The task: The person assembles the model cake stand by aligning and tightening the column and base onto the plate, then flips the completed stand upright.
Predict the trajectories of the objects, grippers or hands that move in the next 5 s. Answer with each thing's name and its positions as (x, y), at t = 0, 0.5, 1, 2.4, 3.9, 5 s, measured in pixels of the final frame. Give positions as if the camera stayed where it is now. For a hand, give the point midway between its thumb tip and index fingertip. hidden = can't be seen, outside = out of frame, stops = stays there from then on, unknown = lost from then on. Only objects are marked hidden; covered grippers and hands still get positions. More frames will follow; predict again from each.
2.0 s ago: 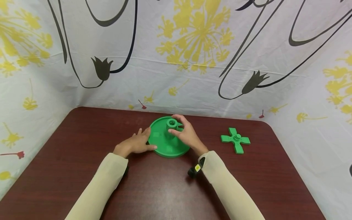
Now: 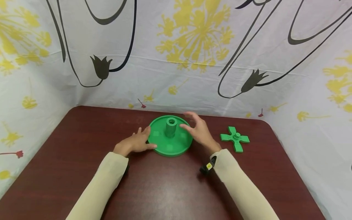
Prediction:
green cross-shaped base: (235, 138) (235, 138) (235, 138) (233, 129) (195, 119) (173, 117)
right hand: (185, 119) (224, 118) (246, 132) (244, 124) (200, 111) (173, 117)

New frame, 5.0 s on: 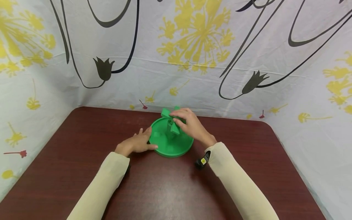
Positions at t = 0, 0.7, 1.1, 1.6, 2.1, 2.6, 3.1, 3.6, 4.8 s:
right hand: (174, 118) (173, 118) (184, 118) (181, 122) (182, 121) (184, 116) (185, 120) (183, 126) (185, 115)

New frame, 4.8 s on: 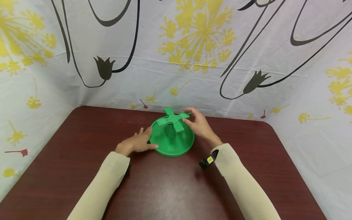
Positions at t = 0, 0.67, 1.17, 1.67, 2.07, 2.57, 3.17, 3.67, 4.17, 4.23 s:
right hand: (186, 115) (183, 123) (186, 118) (186, 112) (186, 114) (187, 120) (186, 125) (188, 113) stops

